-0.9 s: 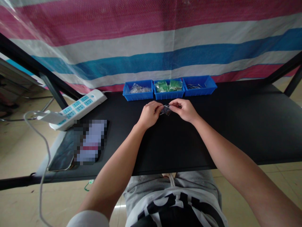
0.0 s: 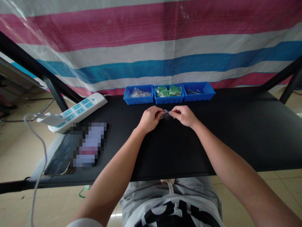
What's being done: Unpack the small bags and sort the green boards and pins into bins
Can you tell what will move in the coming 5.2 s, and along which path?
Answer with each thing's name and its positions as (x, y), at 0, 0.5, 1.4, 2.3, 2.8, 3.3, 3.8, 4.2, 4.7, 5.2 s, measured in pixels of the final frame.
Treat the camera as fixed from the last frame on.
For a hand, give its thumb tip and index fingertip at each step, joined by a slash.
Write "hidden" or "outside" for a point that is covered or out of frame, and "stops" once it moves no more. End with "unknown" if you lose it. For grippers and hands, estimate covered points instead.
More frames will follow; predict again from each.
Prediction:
thin metal pin: (167, 112) (201, 90) hidden hidden hidden hidden hidden hidden hidden hidden
thin metal pin: hidden hidden hidden hidden hidden (166, 108) (191, 92) (197, 91) hidden hidden
right hand: (169, 112)/(171, 116) (200, 93)/(201, 96) (168, 116)/(167, 117) (168, 113)/(167, 116) (169, 110)/(168, 113) (170, 108)/(172, 114) (193, 93)/(193, 98) (197, 93)/(197, 94) (176, 105)/(175, 106) (170, 113)/(171, 116)

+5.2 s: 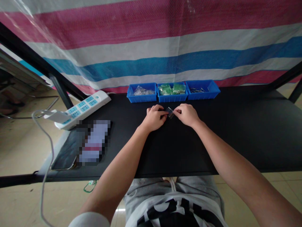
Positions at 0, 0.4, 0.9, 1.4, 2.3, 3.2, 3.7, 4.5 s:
left hand: (166, 116)/(169, 114) (165, 113)/(166, 112) (165, 109)/(164, 115) (164, 110)/(164, 110) (165, 111)/(165, 111) (163, 110)/(164, 105) (165, 115)/(167, 111) (166, 116)/(166, 109)
right hand: (174, 111)/(174, 114) (174, 110)/(174, 114) (173, 111)/(173, 114) (172, 110)/(173, 114) (171, 111)/(172, 115) (207, 92)/(208, 93) (175, 109)/(176, 109) (173, 113)/(172, 111)

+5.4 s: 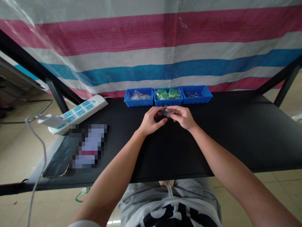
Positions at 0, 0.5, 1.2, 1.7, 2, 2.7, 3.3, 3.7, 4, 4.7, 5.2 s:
small clear plastic bag: (166, 113) (156, 100) (137, 95) hidden hidden hidden hidden hidden hidden hidden hidden
blue plastic bin: (139, 98) (139, 98) (139, 98) (139, 98) (139, 98) (139, 98) (139, 98) (139, 98) (139, 98) (139, 98) (137, 109)
pile of clear plastic bags: (140, 96) (140, 96) (140, 96) (140, 96) (140, 96) (140, 96) (140, 96) (140, 96) (140, 96) (141, 97) (140, 109)
left hand: (166, 119)/(166, 109) (158, 111)/(156, 101) (152, 107)/(144, 95) (146, 105)/(140, 96) (146, 105)/(138, 97) (158, 118)/(154, 122) (159, 118)/(155, 122) (159, 118)/(155, 122) (159, 119)/(155, 122) (144, 109)/(141, 98) (127, 103)/(126, 102)
right hand: (169, 115)/(166, 109) (169, 114)/(168, 105) (166, 120)/(164, 113) (166, 121)/(163, 115) (166, 121)/(163, 115) (173, 116)/(173, 117) (172, 120)/(171, 116) (173, 118)/(172, 117) stops

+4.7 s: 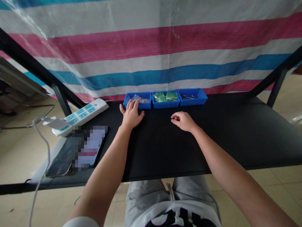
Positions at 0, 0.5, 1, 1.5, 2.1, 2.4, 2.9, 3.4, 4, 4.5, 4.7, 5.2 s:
blue plastic bin: (138, 101) (136, 111) (135, 117) (161, 120) (165, 112) (165, 113) (164, 113) (165, 114) (166, 113) (164, 106) (162, 106) (128, 100)
pile of clear plastic bags: (139, 100) (139, 111) (137, 116) (161, 120) (164, 112) (165, 116) (165, 119) (165, 126) (160, 132) stops
left hand: (143, 112)/(139, 101) (127, 105)/(126, 104) (124, 116)/(122, 118) (147, 122)/(144, 122) (154, 118)/(148, 119) (154, 120)/(147, 120) (150, 124)/(148, 121) unknown
right hand: (172, 120)/(171, 120) (171, 120)/(171, 120) (171, 120)/(171, 120) (173, 118)/(181, 121) (177, 113)/(182, 115) (177, 114)/(182, 116) (179, 120)/(182, 118) (180, 122)/(183, 120) (177, 119)/(184, 117) (176, 112)/(181, 110) (176, 112)/(179, 109) (179, 110)/(181, 108)

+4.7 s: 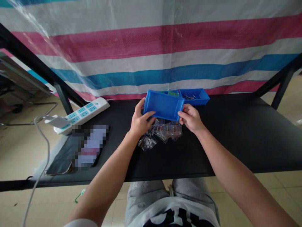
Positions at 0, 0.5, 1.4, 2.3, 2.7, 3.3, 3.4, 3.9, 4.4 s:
blue plastic bin: (164, 106) (129, 100) (137, 101) stops
blue plastic bin: (170, 93) (170, 93) (170, 93) (170, 93) (167, 104) (167, 103) (167, 101) (165, 107) (165, 111)
pile of bagged green boards: (172, 93) (172, 93) (172, 93) (172, 93) (167, 101) (167, 101) (167, 101) (165, 109) (164, 117)
left hand: (155, 118)/(154, 113) (128, 107)/(125, 106) (137, 110)/(131, 101) (163, 111)/(164, 101) (152, 109)/(153, 105) (155, 108)/(156, 109) (155, 110)/(155, 109) (153, 118)/(149, 113) (151, 121)/(148, 117)
right hand: (178, 112)/(181, 110) (181, 110)/(183, 109) (177, 116)/(177, 115) (176, 116)/(176, 116) (180, 108)/(180, 105) (180, 106)/(180, 105) (180, 107)/(180, 106) (175, 117)/(180, 113) (174, 122)/(179, 118)

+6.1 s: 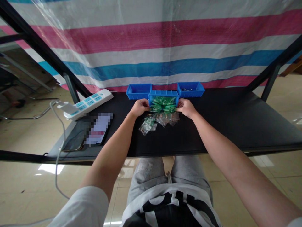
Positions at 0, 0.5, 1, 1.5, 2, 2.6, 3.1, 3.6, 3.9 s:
blue plastic bin: (164, 100) (163, 101) (163, 106) (163, 106) (165, 97) (168, 92) (175, 87) (170, 90) (169, 90)
pile of bagged green boards: (164, 105) (162, 104) (161, 110) (160, 107) stops
left hand: (152, 110)/(148, 106) (150, 111)/(147, 108) (150, 111)/(145, 110) (149, 107)/(146, 107) (150, 105)/(147, 105) (155, 104)/(153, 96) (158, 104)/(161, 102) (163, 110)/(162, 105) (161, 109)/(160, 110)
right hand: (173, 110)/(177, 106) (173, 110)/(176, 107) (174, 110)/(177, 109) (175, 108)/(177, 108) (174, 105)/(179, 104) (178, 97)/(181, 97) (182, 94)/(185, 95) (177, 95)/(182, 94) (176, 96)/(182, 94)

